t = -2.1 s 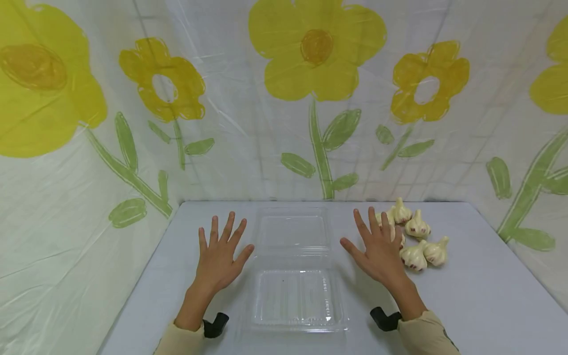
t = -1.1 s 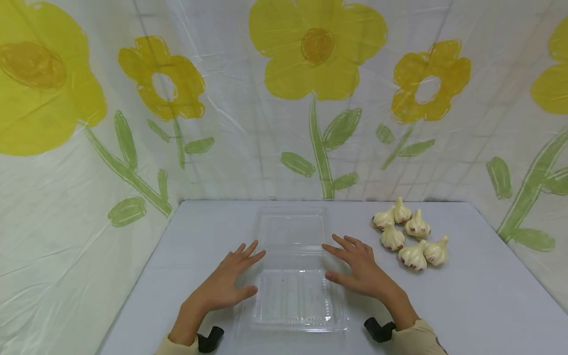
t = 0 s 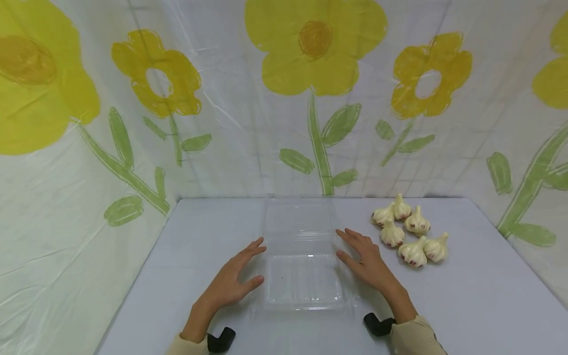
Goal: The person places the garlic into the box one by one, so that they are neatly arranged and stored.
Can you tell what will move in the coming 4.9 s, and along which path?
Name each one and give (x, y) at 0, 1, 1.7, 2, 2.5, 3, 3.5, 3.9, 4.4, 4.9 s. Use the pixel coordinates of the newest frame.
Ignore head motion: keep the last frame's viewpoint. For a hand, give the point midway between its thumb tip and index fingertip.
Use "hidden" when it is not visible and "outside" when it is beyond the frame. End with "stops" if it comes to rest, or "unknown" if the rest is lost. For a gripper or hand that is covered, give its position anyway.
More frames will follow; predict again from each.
white garlic bulb: (413, 253) (413, 253) (413, 253) (413, 253) (413, 253) (408, 253) (405, 252) (403, 251) (398, 251) (388, 250)
right hand: (334, 242) (391, 226) (418, 229) (421, 233) (414, 237) (407, 248) (403, 250) (401, 249) (397, 249) (387, 248)

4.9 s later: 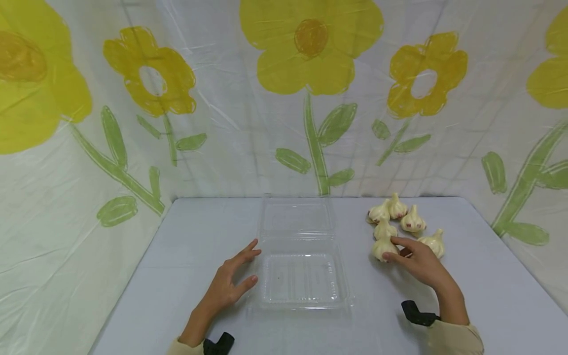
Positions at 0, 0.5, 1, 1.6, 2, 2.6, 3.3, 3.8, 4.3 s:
white garlic bulb: (384, 249) (378, 246) (371, 240) (363, 239) (361, 239) (355, 240) (344, 243) (336, 247) (329, 252)
right hand: (383, 248) (377, 244) (370, 240) (364, 240) (361, 239) (354, 241) (342, 244) (335, 247) (327, 251)

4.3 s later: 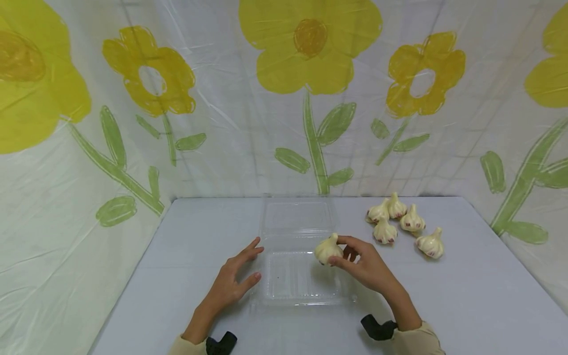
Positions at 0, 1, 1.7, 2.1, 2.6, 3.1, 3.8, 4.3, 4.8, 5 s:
white garlic bulb: (328, 251) (314, 257) (295, 258) (289, 256) (283, 258) (282, 260) (280, 258) stops
right hand: (327, 251) (310, 257) (291, 255) (284, 254) (278, 256) stops

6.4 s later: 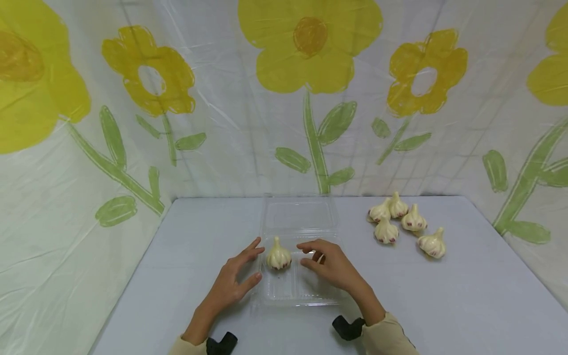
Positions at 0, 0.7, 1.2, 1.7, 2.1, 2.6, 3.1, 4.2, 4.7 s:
right hand: (296, 256) (308, 249) (325, 239) (349, 230) (372, 224) (387, 225) (384, 229) stops

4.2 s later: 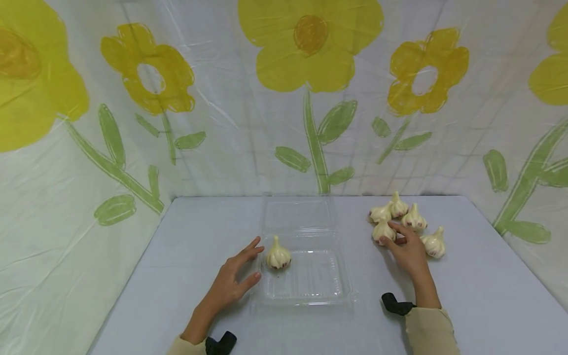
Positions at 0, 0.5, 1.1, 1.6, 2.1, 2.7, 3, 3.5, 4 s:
white garlic bulb: (383, 232) (384, 230) (376, 230) (366, 230) (358, 226) (350, 226) (341, 230) (325, 238) (303, 252)
right hand: (383, 230) (383, 228) (375, 227) (365, 227) (359, 225) (350, 225) (341, 229) (323, 237) (301, 250)

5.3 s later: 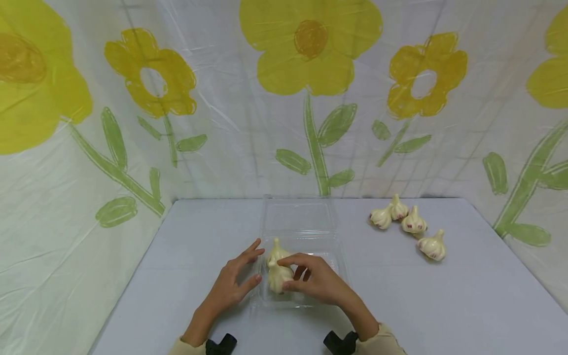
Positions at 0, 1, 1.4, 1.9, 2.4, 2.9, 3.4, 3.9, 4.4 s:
right hand: (276, 277) (273, 287) (274, 286) (274, 285) (281, 279) (292, 268) (303, 259) (319, 250) (340, 238)

